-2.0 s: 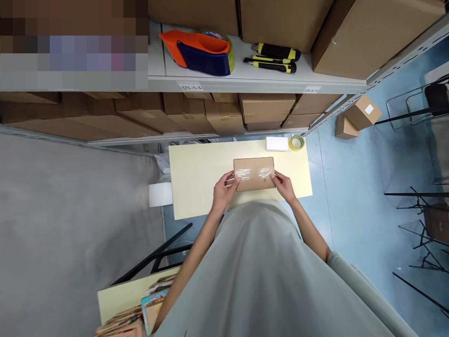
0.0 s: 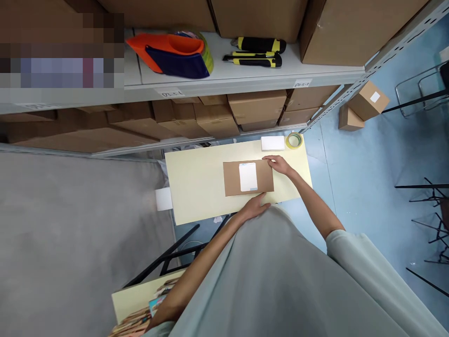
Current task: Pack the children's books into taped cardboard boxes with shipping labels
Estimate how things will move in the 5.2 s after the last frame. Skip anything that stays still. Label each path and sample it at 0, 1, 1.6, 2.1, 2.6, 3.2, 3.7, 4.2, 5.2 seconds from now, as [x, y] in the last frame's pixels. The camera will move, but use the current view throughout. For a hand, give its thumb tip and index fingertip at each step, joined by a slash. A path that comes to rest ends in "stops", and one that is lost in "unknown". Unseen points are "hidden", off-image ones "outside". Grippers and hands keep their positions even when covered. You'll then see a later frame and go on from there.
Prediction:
white shipping label: [273, 142] [273, 142] [271, 140] [269, 138] [251, 141] [252, 143] [250, 141] [252, 144] [246, 154]
left hand: [271, 204]/[270, 196] [263, 153]/[263, 137] [264, 151]/[264, 137] [263, 131]/[263, 136] [240, 138]/[239, 139] [243, 140]/[241, 145] [245, 151]/[240, 151] unknown
right hand: [268, 161]/[261, 160] [268, 151]/[269, 134] [269, 151]/[272, 138] [271, 129]/[265, 137] [264, 146]/[262, 136] [264, 148]/[262, 138] [264, 147]/[263, 138] [263, 147]/[261, 138] [262, 147]/[263, 143]

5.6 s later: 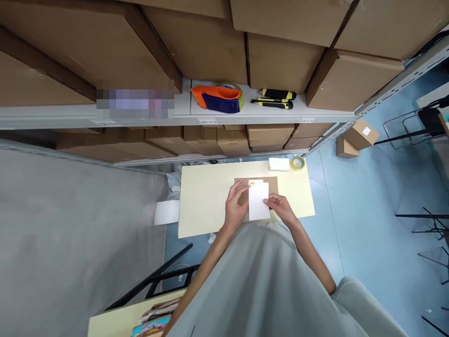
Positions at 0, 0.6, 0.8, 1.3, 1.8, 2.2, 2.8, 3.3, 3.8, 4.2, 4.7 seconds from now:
white shipping label: [259, 200] [262, 192] [261, 191] [262, 193] [247, 210] [244, 212] [249, 196] [250, 202] [251, 199] [245, 196] [234, 198]
translucent label backing paper: hidden hidden hidden hidden hidden hidden hidden [237, 193] [217, 197] [153, 197] hidden
left hand: [250, 195]/[250, 188] [246, 210]/[247, 211] [246, 212]/[245, 213] [248, 212]/[246, 215] [242, 213]/[243, 215] [241, 216]/[241, 219] [243, 212]/[243, 212] [229, 204]/[229, 207] [197, 198]/[198, 199] [136, 198]/[134, 203] [168, 178]/[154, 171]
right hand: [264, 200]/[265, 203] [268, 193]/[271, 197] [266, 193]/[269, 197] [267, 194]/[270, 198] [248, 210]/[249, 211] [245, 213]/[245, 216] [245, 212]/[246, 214] [267, 200]/[266, 203] [270, 198]/[270, 202] [250, 200]/[252, 202] [243, 205]/[244, 207]

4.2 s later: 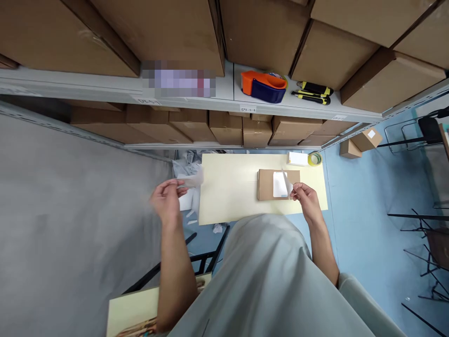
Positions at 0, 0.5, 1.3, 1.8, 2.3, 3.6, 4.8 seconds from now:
white shipping label: [287, 183] [278, 184] [298, 178] [297, 178] [298, 179] [296, 183] [307, 185]
left hand: [177, 179]/[174, 183] [206, 162]/[191, 153] [295, 183]/[289, 187] [293, 180]/[288, 185] [295, 181]/[289, 186] [289, 186]/[285, 190] [286, 188]/[284, 187]
right hand: [294, 187]/[293, 190] [289, 191]/[287, 193] [295, 198]/[292, 201] [312, 189]/[307, 190] [310, 184]/[307, 186] [308, 189]/[307, 191] [316, 193]/[315, 197]

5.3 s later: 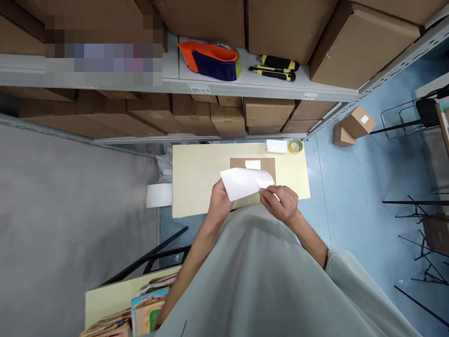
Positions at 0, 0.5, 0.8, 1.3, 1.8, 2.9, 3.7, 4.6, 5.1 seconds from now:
white shipping label: [247, 183] [252, 173] [253, 173] [252, 173] [253, 173] [252, 171] stops
left hand: [248, 185]/[245, 175] [244, 177]/[242, 180] [244, 176]/[245, 178] [245, 176]/[246, 177] [245, 174]/[244, 174] [251, 175]/[250, 162] [247, 191]/[248, 174] [250, 174]/[248, 160] [250, 173]/[249, 161]
right hand: [262, 192]/[258, 192] [263, 178]/[263, 181] [263, 176]/[261, 178] [263, 176]/[260, 177] [262, 176]/[261, 178] [253, 173]/[255, 160] [259, 185]/[257, 174] [257, 174]/[257, 162] [257, 174]/[257, 163]

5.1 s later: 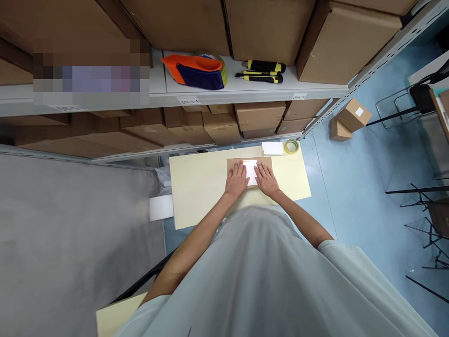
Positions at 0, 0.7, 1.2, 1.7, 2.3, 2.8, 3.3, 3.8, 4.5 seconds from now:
small taped cardboard box: [250, 172] [251, 173] [249, 183] [246, 181] [246, 180] [246, 180] [247, 181] [245, 183] [247, 185]
white shipping label: [250, 172] [251, 173] hidden hidden hidden hidden hidden [249, 182] [250, 183]
left hand: [248, 178]/[246, 165] [238, 196]/[226, 183] [228, 189]/[225, 182] [230, 183]/[225, 180] [244, 182]/[227, 179] [240, 183]/[225, 179] [234, 200]/[230, 188] [227, 191]/[224, 184] [225, 195]/[229, 193]
right hand: [256, 178]/[254, 166] [266, 193]/[274, 177] [273, 176]/[274, 174] [266, 174]/[270, 172] [256, 177]/[271, 169] [261, 178]/[274, 165] [270, 192]/[269, 180] [269, 179]/[269, 185] [274, 195]/[269, 188]

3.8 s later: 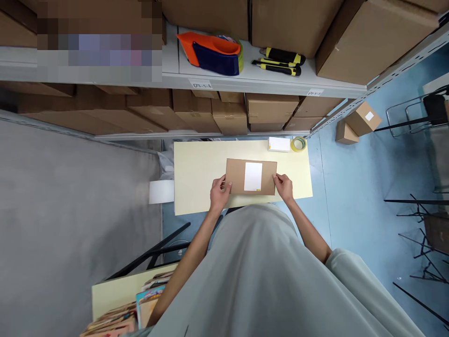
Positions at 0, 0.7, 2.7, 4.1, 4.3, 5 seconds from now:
small taped cardboard box: [251, 177] [252, 178] [263, 179] [256, 178] [255, 183] [257, 174]
left hand: [230, 183]/[228, 176] [228, 186]/[231, 184] [242, 174]/[243, 180] [231, 163]/[240, 169] [234, 163]/[239, 172] [235, 184]/[234, 182]
right hand: [273, 175]/[272, 181] [276, 192]/[272, 184] [289, 170]/[291, 170] [271, 178]/[267, 170] [272, 180]/[267, 171] [280, 167]/[277, 160]

